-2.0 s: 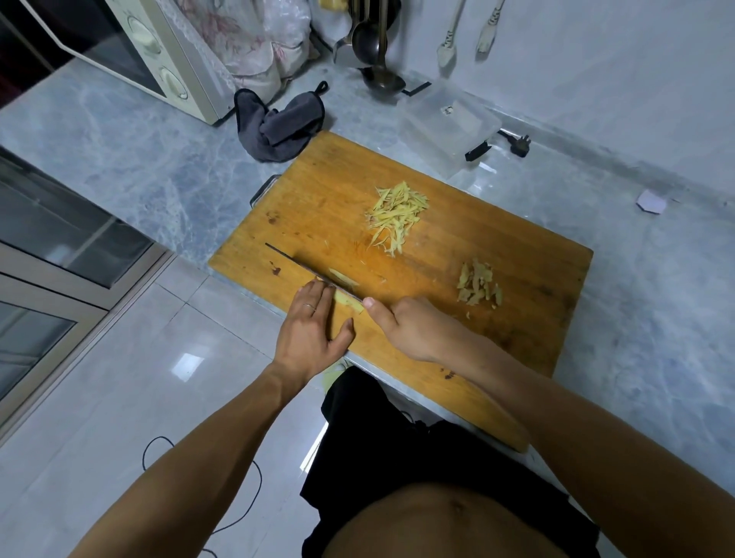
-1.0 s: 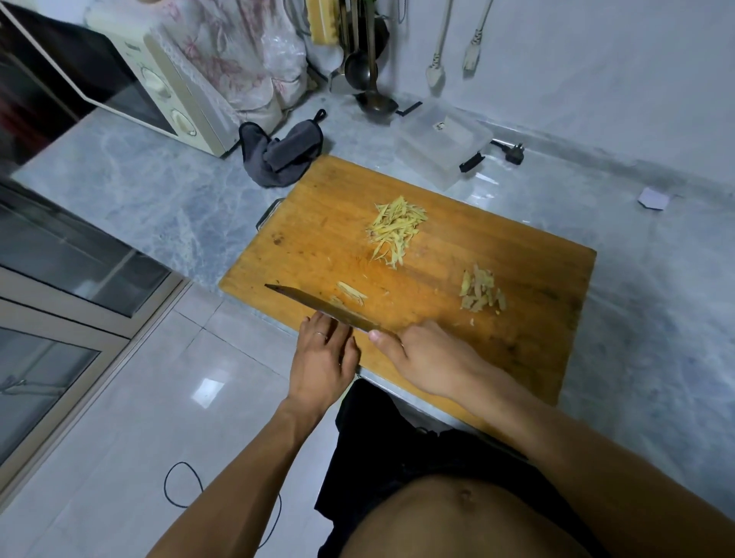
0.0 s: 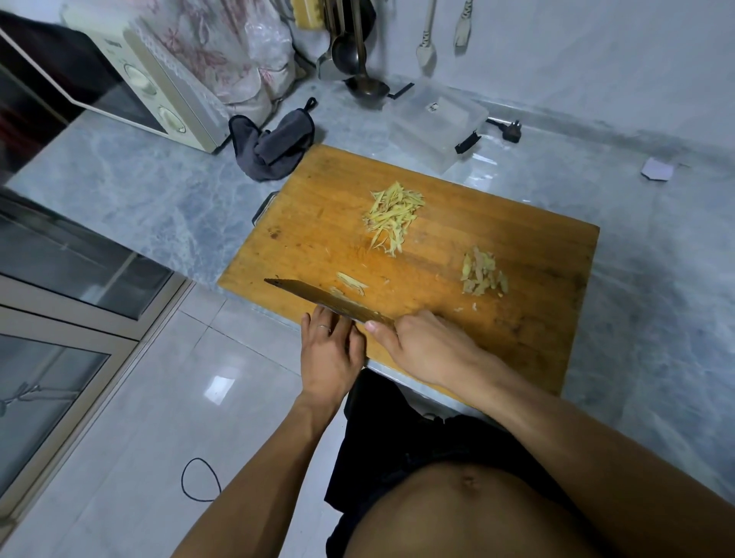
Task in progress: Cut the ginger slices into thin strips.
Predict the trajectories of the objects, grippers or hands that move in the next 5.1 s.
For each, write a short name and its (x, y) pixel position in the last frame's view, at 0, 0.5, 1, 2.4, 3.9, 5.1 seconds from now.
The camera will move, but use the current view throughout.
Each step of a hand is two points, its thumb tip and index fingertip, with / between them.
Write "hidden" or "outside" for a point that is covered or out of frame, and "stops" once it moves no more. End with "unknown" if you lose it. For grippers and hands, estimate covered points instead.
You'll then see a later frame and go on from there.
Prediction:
patterned cleaver: (327, 300) (325, 296) (323, 297) (316, 296) (311, 295) (306, 288)
left hand: (349, 329)/(349, 325) (348, 326)/(349, 325) (348, 328)/(347, 329) (346, 323)/(344, 339) (347, 322)/(343, 332) (346, 322)/(345, 329)
right hand: (367, 317)/(409, 354) (369, 318)/(408, 355) (365, 319)/(402, 355) (357, 316)/(396, 348) (351, 315)/(391, 349) (347, 309)/(386, 346)

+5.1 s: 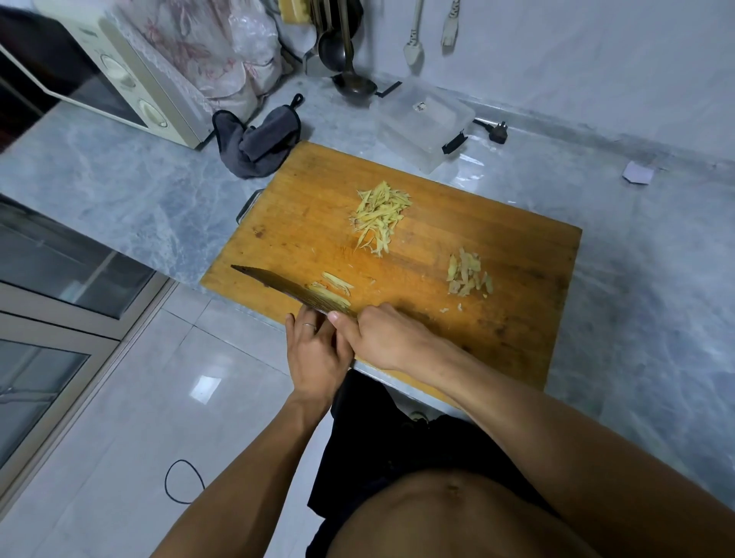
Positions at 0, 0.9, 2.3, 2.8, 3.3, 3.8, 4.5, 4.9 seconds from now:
patterned cleaver: (289, 289) (298, 276) (293, 281) (293, 282) (297, 282) (351, 255) (406, 213) (422, 180)
stack of ginger slices: (328, 297) (332, 283) (329, 284) (330, 284) (336, 288) (339, 288) (361, 263) hidden
left hand: (331, 322)/(331, 329) (334, 323)/(330, 308) (335, 323)/(332, 309) (336, 324)/(332, 310) (338, 327)/(334, 313) (322, 306)/(327, 283) (339, 273)/(355, 265) (358, 211)/(364, 200)
right hand: (332, 310)/(371, 348) (343, 286)/(382, 330) (344, 291)/(384, 329) (343, 301)/(382, 332) (343, 293)/(382, 334) (391, 262)/(405, 312) (443, 232)/(447, 287) (451, 212)/(453, 271)

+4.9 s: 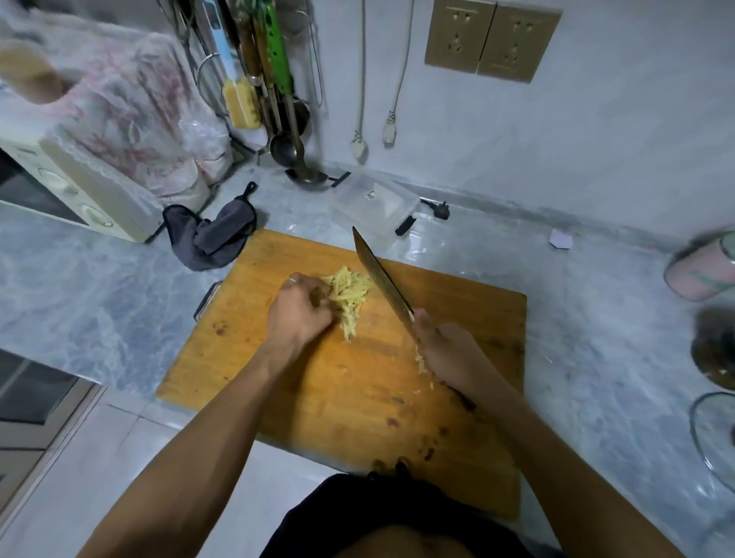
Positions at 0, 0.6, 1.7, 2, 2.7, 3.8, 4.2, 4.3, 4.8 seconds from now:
patterned cleaver: (385, 280) (350, 296) (365, 298) (364, 297) (332, 242) (316, 238) (320, 234) (320, 234) (331, 237)
pile of ginger strips: (348, 296) (334, 312) (333, 319) (334, 316) (318, 304) stops
left hand: (325, 302)/(329, 290) (340, 324)/(335, 292) (316, 316)/(317, 310) (313, 317)/(321, 310) (317, 314)/(324, 310) (316, 330)/(319, 325) stops
right hand: (416, 309)/(424, 362) (377, 321)/(390, 373) (390, 327)/(395, 382) (392, 325)/(394, 379) (335, 321)/(351, 318) (325, 328)/(334, 316) (323, 323)/(333, 309) (324, 322)/(333, 309) (331, 324)/(343, 311)

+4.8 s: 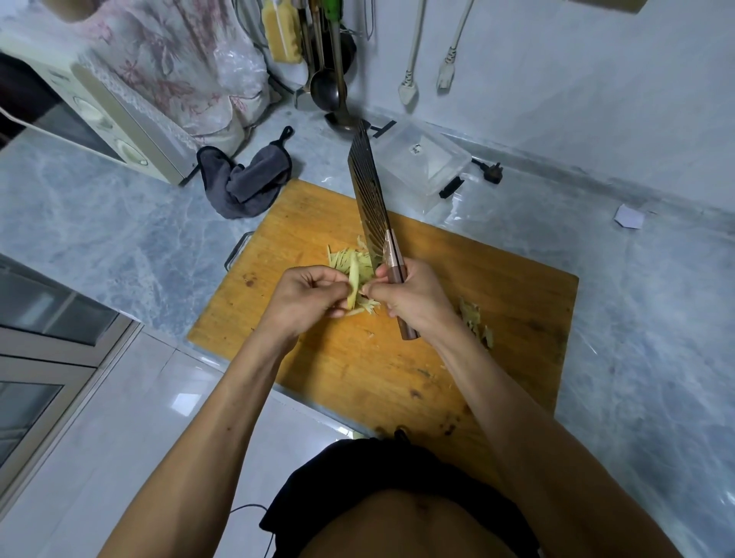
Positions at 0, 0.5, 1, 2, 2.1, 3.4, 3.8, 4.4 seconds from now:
patterned cleaver: (370, 196) (365, 192) (364, 191) (360, 189) (357, 188) (348, 181) (352, 175) (346, 175)
left hand: (346, 291)/(351, 288) (356, 292)/(357, 289) (354, 292)/(359, 291) (349, 286)/(354, 291) (350, 285)/(354, 287) (337, 281)/(344, 282) (344, 280)/(350, 283) (347, 274)/(350, 282)
right hand: (362, 290)/(376, 278) (359, 289)/(374, 275) (362, 290)/(375, 274) (361, 288)/(369, 275) (361, 284)/(368, 271) (374, 268)/(381, 262) (364, 272)/(377, 260) (357, 275)/(362, 260)

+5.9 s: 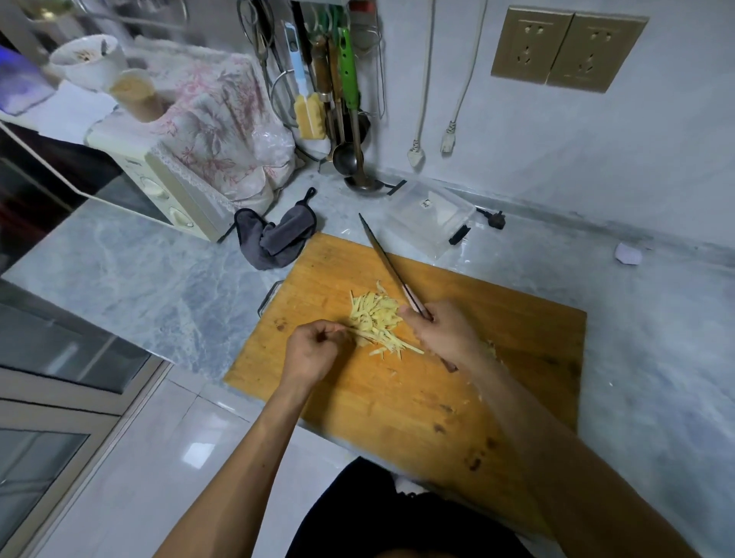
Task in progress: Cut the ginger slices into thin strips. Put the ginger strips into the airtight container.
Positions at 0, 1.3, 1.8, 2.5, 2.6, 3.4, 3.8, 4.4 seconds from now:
patterned cleaver: (387, 261) (358, 347) (396, 330) (453, 330) (447, 334) (438, 339) stops
clear plastic container: (428, 220) (428, 220) (428, 220) (428, 220) (428, 220) (428, 220) (425, 217) (403, 259)
clear plastic lid: (430, 206) (430, 206) (430, 206) (430, 206) (430, 206) (430, 206) (428, 206) (405, 242)
left hand: (342, 332)/(351, 333) (353, 316)/(359, 315) (319, 283)/(320, 279) (350, 317)/(359, 311) (356, 323)/(366, 320) (404, 251)/(394, 269) (428, 225)/(424, 235) (390, 268)/(379, 289)
right hand: (398, 307)/(414, 333) (376, 403)/(394, 394) (402, 393)/(423, 404) (465, 371)/(440, 401) (462, 374)/(437, 404) (471, 304)/(479, 333) (470, 296)/(476, 323) (446, 275)/(425, 288)

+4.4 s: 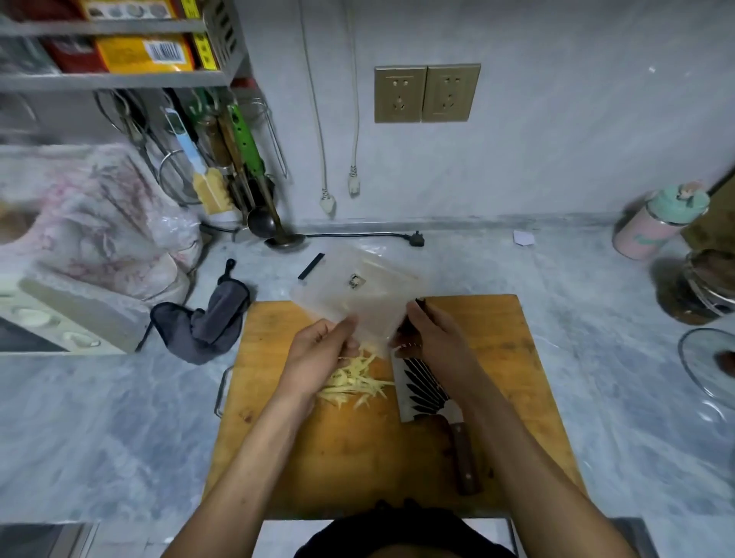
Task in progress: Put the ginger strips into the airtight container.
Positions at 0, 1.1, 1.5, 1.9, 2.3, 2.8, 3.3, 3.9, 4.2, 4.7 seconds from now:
patterned cleaver: (419, 389) (419, 389) (419, 389) (419, 389) (419, 389) (419, 389) (419, 389) (419, 389) (419, 365) (439, 361)
clear plastic container: (358, 301) (278, 380) (269, 380) (242, 380) (220, 395) (169, 447) (166, 428) (165, 421) stops
clear plastic lid: (358, 285) (226, 347) (154, 379) (115, 417) (101, 424) (93, 423) stops
left hand: (356, 316)/(353, 340) (204, 381)/(208, 353) (128, 401)/(121, 398) (101, 448)/(102, 434) (129, 427)/(150, 428) (122, 489)/(104, 512) (116, 465)/(139, 490) (284, 416)/(292, 423) (334, 401)/(345, 408) (318, 416)/(329, 423)
right hand: (409, 304)/(393, 323) (307, 356)/(302, 381) (317, 359)/(307, 383) (275, 360)/(264, 377) (250, 361)/(243, 385) (185, 387)/(195, 393) (217, 396)/(222, 406) (404, 409)/(417, 415) (436, 430)/(458, 414) (468, 429)/(465, 405)

